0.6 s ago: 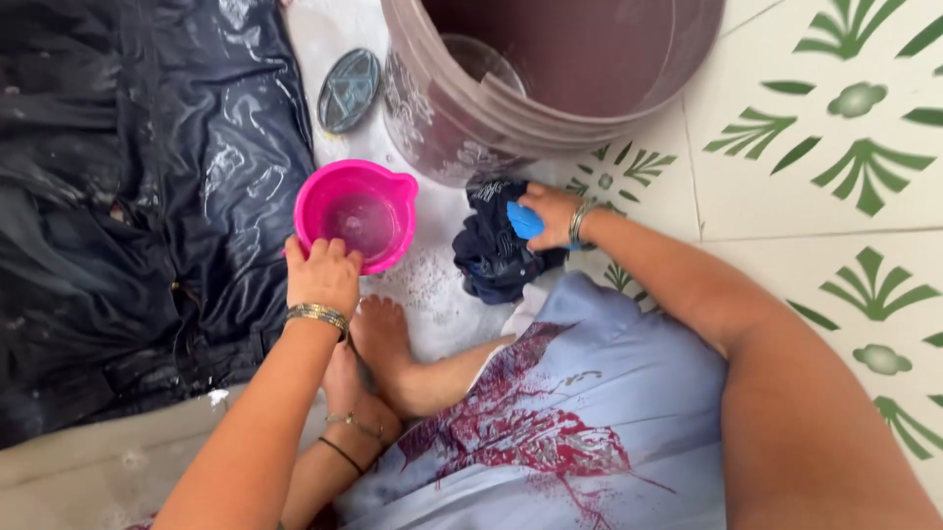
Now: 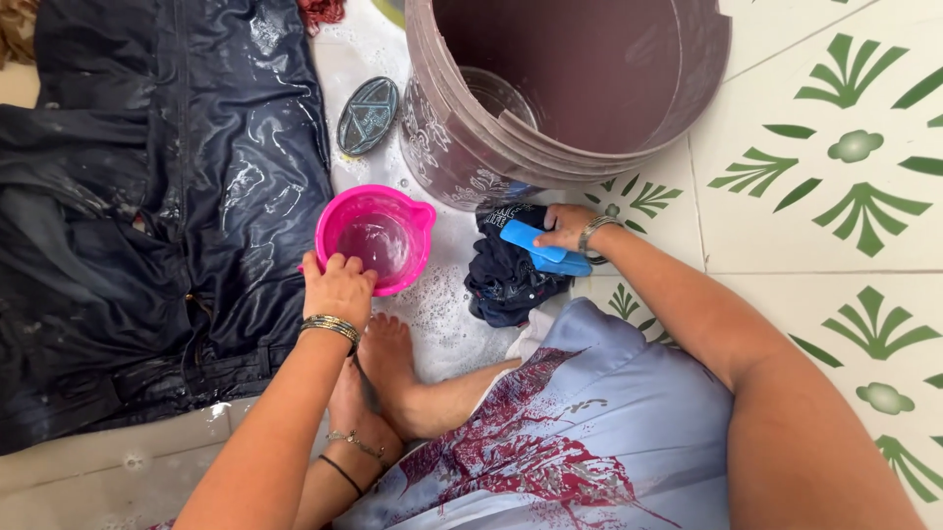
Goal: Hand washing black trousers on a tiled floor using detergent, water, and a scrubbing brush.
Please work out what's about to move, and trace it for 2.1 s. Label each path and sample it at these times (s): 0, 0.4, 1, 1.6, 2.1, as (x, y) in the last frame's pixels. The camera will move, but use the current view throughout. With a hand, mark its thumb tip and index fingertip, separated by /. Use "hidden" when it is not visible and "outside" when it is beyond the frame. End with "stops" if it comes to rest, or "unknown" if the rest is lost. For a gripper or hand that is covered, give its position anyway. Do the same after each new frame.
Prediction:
pink plastic mug: (374, 240) (374, 244) (336, 345) (252, 284) (357, 164)
blue scrubbing brush: (532, 240) (534, 243) (455, 277) (342, 294) (253, 307)
left hand: (362, 284)/(368, 277) (362, 286)/(370, 279) (335, 353)/(336, 344) (153, 244)/(200, 254) (383, 213)/(383, 199)
right hand: (539, 248)/(548, 227) (558, 286)/(543, 236) (466, 295)/(435, 284) (288, 312)/(267, 290) (270, 323)/(247, 291)

